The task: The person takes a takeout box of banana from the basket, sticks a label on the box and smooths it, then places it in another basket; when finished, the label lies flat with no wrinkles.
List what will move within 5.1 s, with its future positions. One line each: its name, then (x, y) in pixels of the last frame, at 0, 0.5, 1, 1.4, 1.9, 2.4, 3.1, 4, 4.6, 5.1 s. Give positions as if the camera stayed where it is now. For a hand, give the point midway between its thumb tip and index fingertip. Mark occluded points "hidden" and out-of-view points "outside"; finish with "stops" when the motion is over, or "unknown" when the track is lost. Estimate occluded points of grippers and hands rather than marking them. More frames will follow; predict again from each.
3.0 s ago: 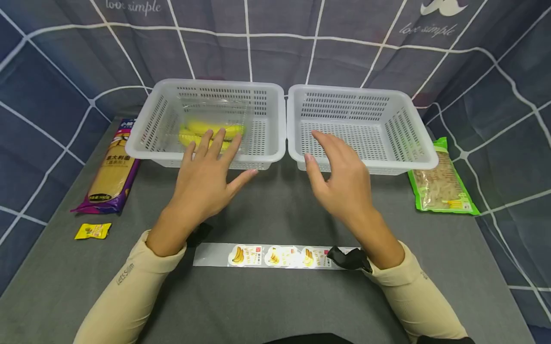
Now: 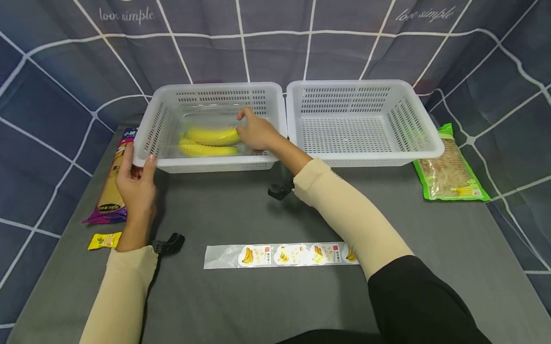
clear plastic takeout box of bananas: (212, 131) (210, 120) (220, 107) (230, 110) (268, 153) (288, 190) (298, 206) (306, 203) stops
left hand: (136, 149) (134, 149) (134, 149) (133, 149) (134, 149) (134, 149) (134, 149) (131, 154) (117, 158) (184, 193)
right hand: (233, 122) (236, 111) (254, 98) (276, 100) (318, 131) (344, 175) (348, 196) (351, 189) stops

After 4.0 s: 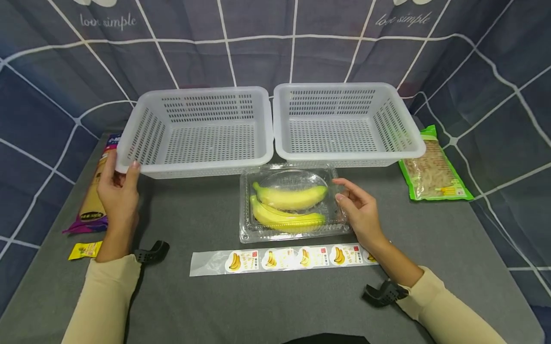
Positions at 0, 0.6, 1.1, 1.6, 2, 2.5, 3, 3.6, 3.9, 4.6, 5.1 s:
white banana label sticker: (242, 261) (242, 261) (242, 261) (242, 261) (243, 265) (243, 266) (243, 267) (241, 258) (240, 249) (272, 229) (289, 206)
left hand: (116, 156) (101, 160) (167, 194) (233, 253) (239, 267) (237, 268) (237, 265) (228, 257) (225, 251) (261, 231) (278, 206)

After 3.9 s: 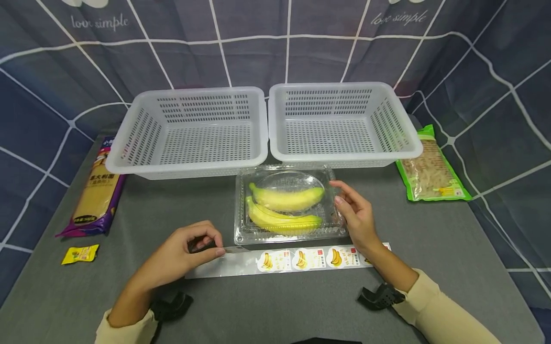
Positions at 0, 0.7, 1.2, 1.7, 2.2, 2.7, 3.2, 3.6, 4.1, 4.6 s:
white banana label sticker: (234, 250) (266, 230) (283, 206) (285, 195) stops
left hand: (218, 251) (254, 231) (272, 206) (278, 192) (278, 188) (278, 187) (279, 191) (271, 194) (236, 195) (243, 198)

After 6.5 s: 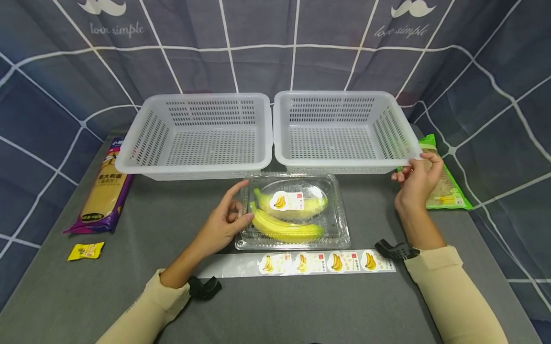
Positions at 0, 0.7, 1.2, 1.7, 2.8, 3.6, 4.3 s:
clear plastic takeout box of bananas: (291, 210) (301, 215) (315, 222) (335, 188) (344, 119) (344, 131) (340, 134)
white banana label sticker: (287, 201) (297, 208) (311, 209) (330, 173) (341, 105) (345, 119) (340, 124)
left hand: (248, 200) (256, 206) (265, 203) (280, 165) (302, 96) (317, 107) (314, 119)

